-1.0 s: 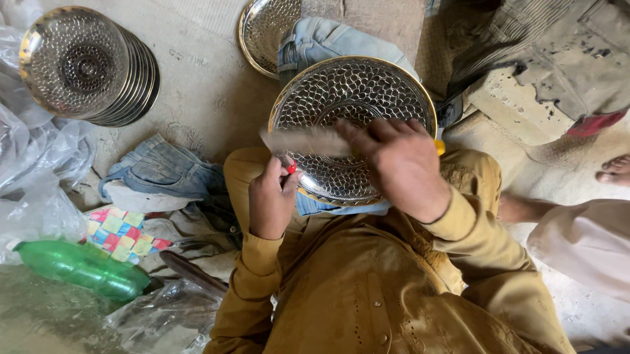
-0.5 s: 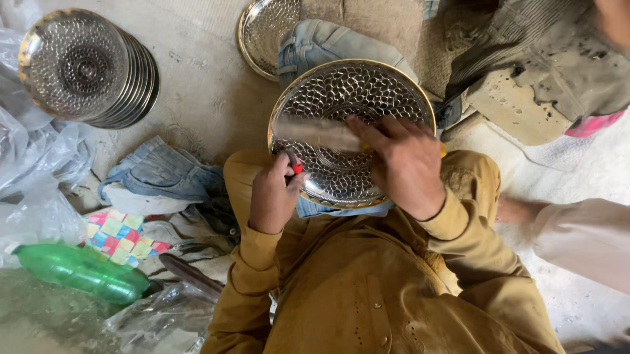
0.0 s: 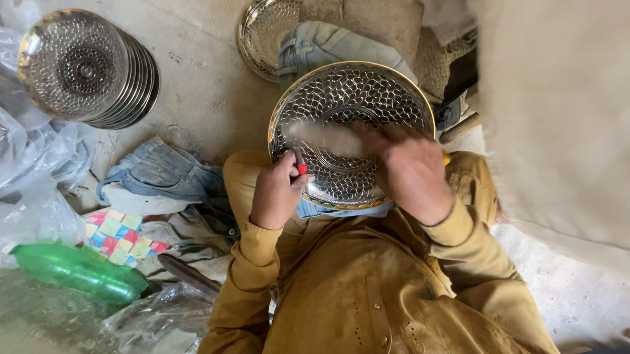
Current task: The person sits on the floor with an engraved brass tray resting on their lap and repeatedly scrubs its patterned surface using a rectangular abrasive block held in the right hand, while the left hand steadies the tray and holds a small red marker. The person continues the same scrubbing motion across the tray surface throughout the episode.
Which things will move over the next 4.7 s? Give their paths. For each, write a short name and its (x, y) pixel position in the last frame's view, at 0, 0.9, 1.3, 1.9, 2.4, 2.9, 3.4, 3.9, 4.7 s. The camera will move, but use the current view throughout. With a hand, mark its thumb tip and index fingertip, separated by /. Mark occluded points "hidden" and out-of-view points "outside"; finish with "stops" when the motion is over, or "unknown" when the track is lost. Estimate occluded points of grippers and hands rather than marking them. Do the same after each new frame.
rectangular block with yellow handle: (354, 142) (356, 143) (369, 153) (354, 178) (336, 204) (345, 190) (349, 189) (335, 188) (335, 154)
small red marker-like tool: (300, 165) (306, 168) (288, 190) (291, 204) hidden hidden hidden hidden (300, 188)
left hand: (311, 177)/(299, 166) (316, 181)/(308, 171) (303, 193)/(291, 189) (303, 203)/(289, 198) (308, 214)/(292, 205) (304, 213)/(294, 204) (304, 210)/(290, 203) (307, 208)/(298, 200) (314, 193)/(303, 190)
right hand: (385, 162)/(356, 124) (383, 158)/(358, 120) (391, 180)/(379, 135) (370, 189)/(338, 156) (355, 204)/(323, 184) (356, 194)/(323, 177) (351, 198)/(319, 182) (350, 189)/(320, 170) (356, 164)/(329, 139)

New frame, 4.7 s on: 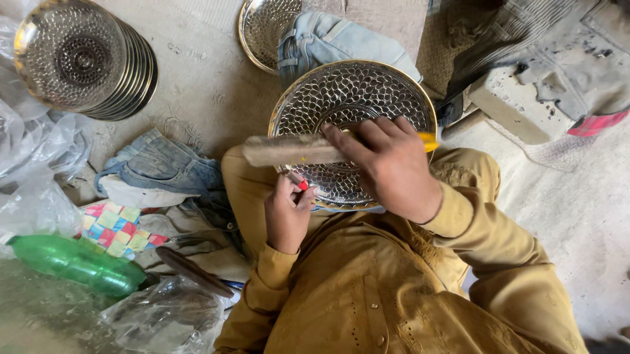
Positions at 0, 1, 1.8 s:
rectangular block with yellow handle: (335, 148) (354, 134) (365, 148)
small red marker-like tool: (299, 182) (310, 177) (317, 177)
left hand: (313, 188)/(303, 185) (322, 184)/(313, 178) (325, 189)/(320, 181)
right hand: (357, 158)/(329, 132) (367, 144)/(337, 127) (380, 147)/(345, 126)

